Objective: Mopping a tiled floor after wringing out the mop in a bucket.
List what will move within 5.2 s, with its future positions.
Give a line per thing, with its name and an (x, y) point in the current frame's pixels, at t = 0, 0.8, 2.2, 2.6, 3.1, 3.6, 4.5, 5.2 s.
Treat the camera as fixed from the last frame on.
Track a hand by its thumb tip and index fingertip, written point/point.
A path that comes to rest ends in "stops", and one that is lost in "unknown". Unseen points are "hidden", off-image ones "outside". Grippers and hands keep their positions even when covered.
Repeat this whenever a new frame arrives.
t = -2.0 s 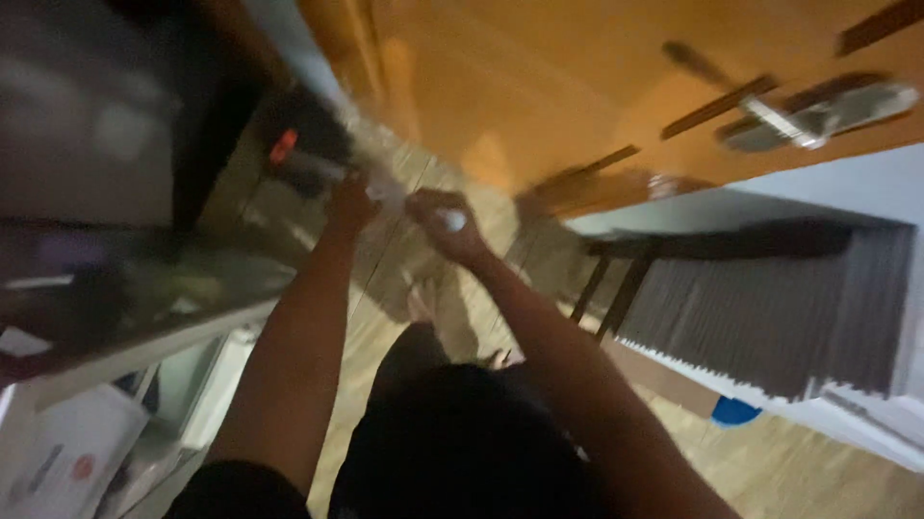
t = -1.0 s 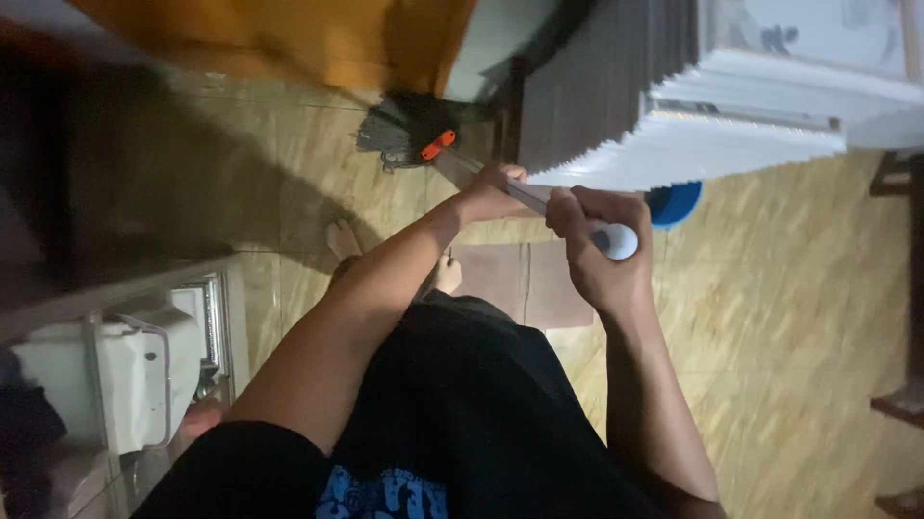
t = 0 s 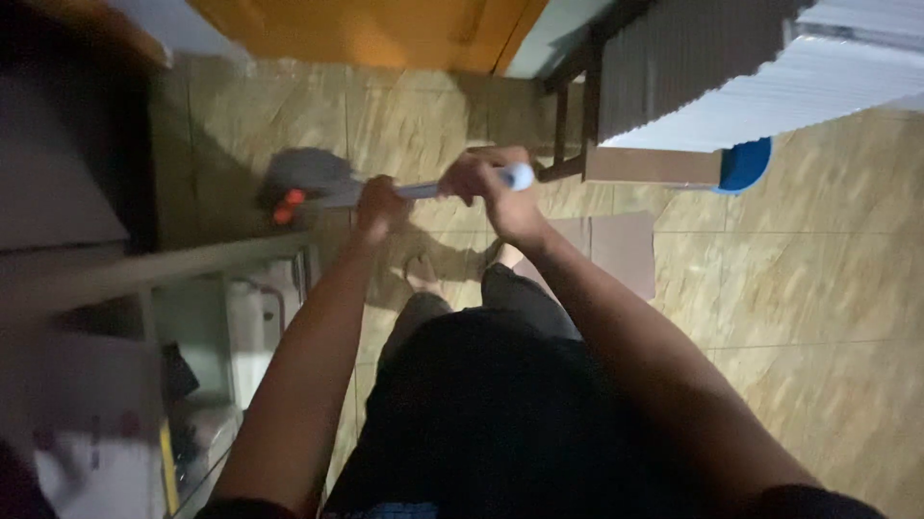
grey string mop with orange clamp and white handle: (352, 198) (561, 261) (252, 139) (461, 152) (553, 182) (323, 152) (583, 207) (308, 233)
left hand: (451, 200)/(444, 195) (599, 258)/(590, 259) (362, 171)/(353, 167) (518, 169)/(508, 165) (586, 194)/(581, 199) (390, 172)/(379, 166) (636, 224)/(625, 211) (369, 217)/(355, 209)
right hand: (466, 161)/(449, 187) (724, 285)/(713, 328) (343, 157)/(331, 157) (596, 135)/(584, 160) (769, 207)/(726, 234) (413, 163)/(414, 179) (819, 226)/(773, 255) (412, 227)/(410, 243)

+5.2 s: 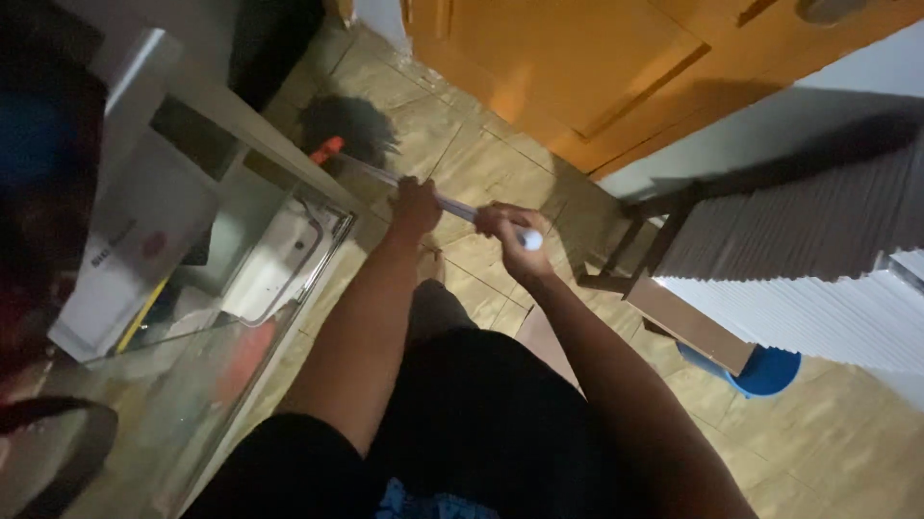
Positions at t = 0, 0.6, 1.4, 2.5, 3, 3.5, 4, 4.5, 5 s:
grey string mop with orange clamp and white handle: (393, 180) (588, 273) (454, 360) (430, 491) outside outside outside outside outside
left hand: (437, 207)/(431, 193) (615, 316)/(626, 317) (495, 345)/(489, 346) (478, 458)/(477, 451) (562, 490)/(551, 495) outside outside (399, 473)/(390, 481) (457, 508)/(445, 496)
right hand: (496, 212)/(482, 227) (738, 350)/(695, 371) (570, 424)/(556, 429) outside outside outside outside outside outside

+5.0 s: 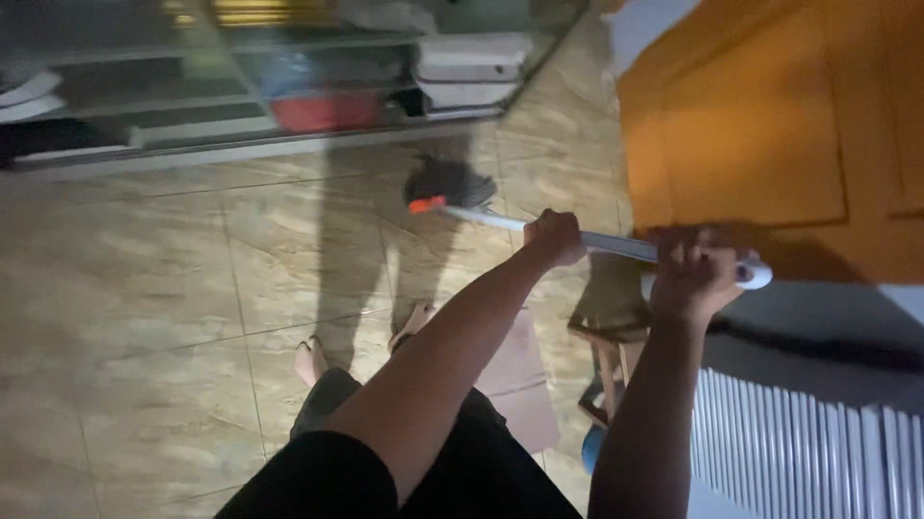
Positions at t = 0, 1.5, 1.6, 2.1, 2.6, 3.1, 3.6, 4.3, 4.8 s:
grey string mop with orange clamp and white handle: (517, 225) (543, 247) (535, 252) (401, 256) (358, 238) (497, 204) (522, 258) (267, 302) (470, 287)
left hand: (576, 243)/(566, 235) (607, 268)/(600, 264) (599, 265)/(587, 260) (460, 240)/(445, 230) (415, 228)/(410, 225) (547, 225)/(539, 222) (590, 294)/(579, 280) (325, 291)/(320, 284) (511, 306)/(508, 299)
right hand: (708, 245)/(710, 270) (685, 261)/(681, 288) (727, 249)/(714, 283) (549, 173)/(561, 198) (463, 210)/(487, 236) (585, 268)/(589, 295) (761, 300)/(741, 331) (356, 272)/(375, 291) (503, 322)/(499, 318)

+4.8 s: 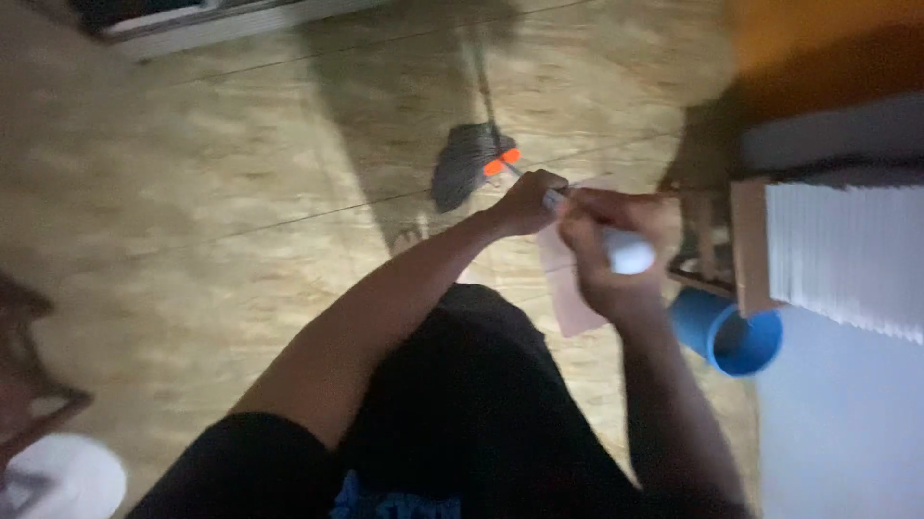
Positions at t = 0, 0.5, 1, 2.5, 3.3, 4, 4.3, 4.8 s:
grey string mop with orange clamp and white handle: (525, 179) (518, 160) (112, 165) outside outside outside outside outside
left hand: (565, 200)/(560, 193) (571, 185)/(559, 186) (219, 167)/(209, 150) (153, 215)/(142, 202) (7, 250)/outside outside outside outside
right hand: (582, 213)/(577, 208) (625, 224)/(620, 251) (148, 203)/(178, 215) outside outside outside outside outside

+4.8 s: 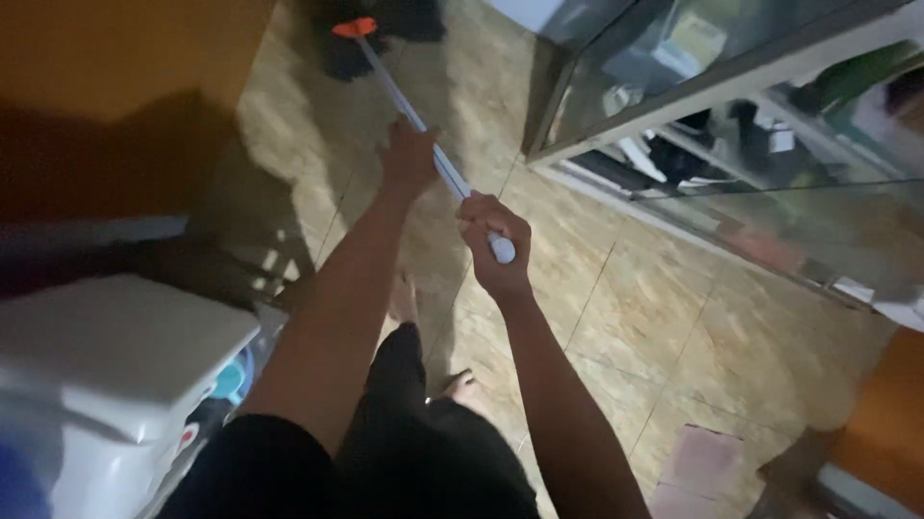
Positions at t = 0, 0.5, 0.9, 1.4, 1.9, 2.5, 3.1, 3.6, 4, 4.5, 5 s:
grey string mop with orange clamp and white handle: (406, 110) (487, 280) (660, 475) outside outside outside outside outside outside outside outside
left hand: (442, 162)/(432, 126) (519, 274)/(514, 270) (650, 449)/(650, 442) (603, 487)/(598, 474) (406, 460)/(399, 454) outside outside (378, 503)/(376, 496) (494, 502)/(491, 492) outside outside
right hand: (465, 222)/(470, 228) (588, 397)/(584, 396) outside outside outside outside outside outside outside outside outside

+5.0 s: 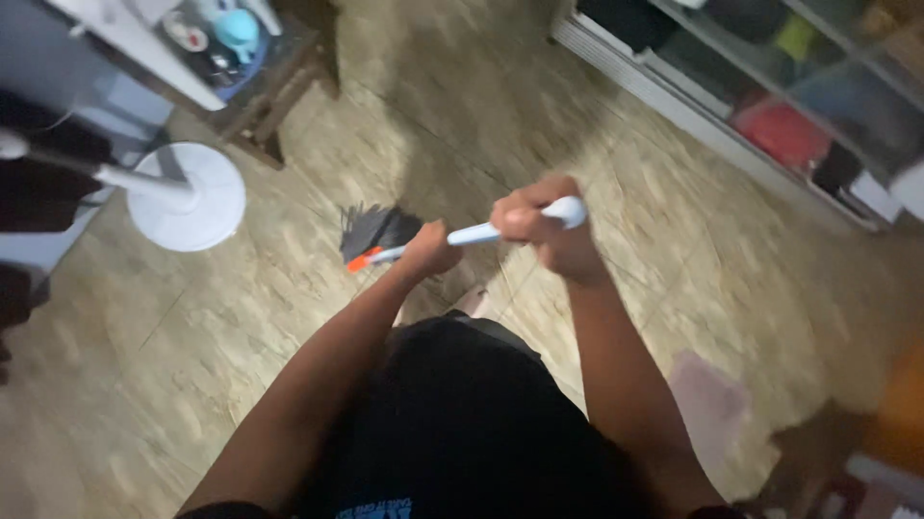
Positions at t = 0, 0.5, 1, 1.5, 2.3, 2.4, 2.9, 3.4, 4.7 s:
grey string mop with orange clamp and white handle: (401, 252) (282, 300) (353, 124) (400, 81) (307, 312) (351, 303) (650, 364) (565, 261) (675, 266)
left hand: (458, 247)/(449, 240) (350, 276)/(343, 285) (418, 154)/(410, 156) (465, 124)/(456, 117) (374, 295)/(372, 298) (414, 284)/(411, 284) (685, 368)/(692, 356) (560, 283)/(559, 272) (659, 329)/(659, 323)
right hand: (519, 217)/(526, 236) (319, 318)/(333, 315) (397, 122)/(418, 126) (488, 1)/(514, 49) (368, 335)/(373, 342) (414, 317)/(418, 331) (690, 412)/(690, 417) (647, 355)/(661, 362) (877, 365)/(869, 393)

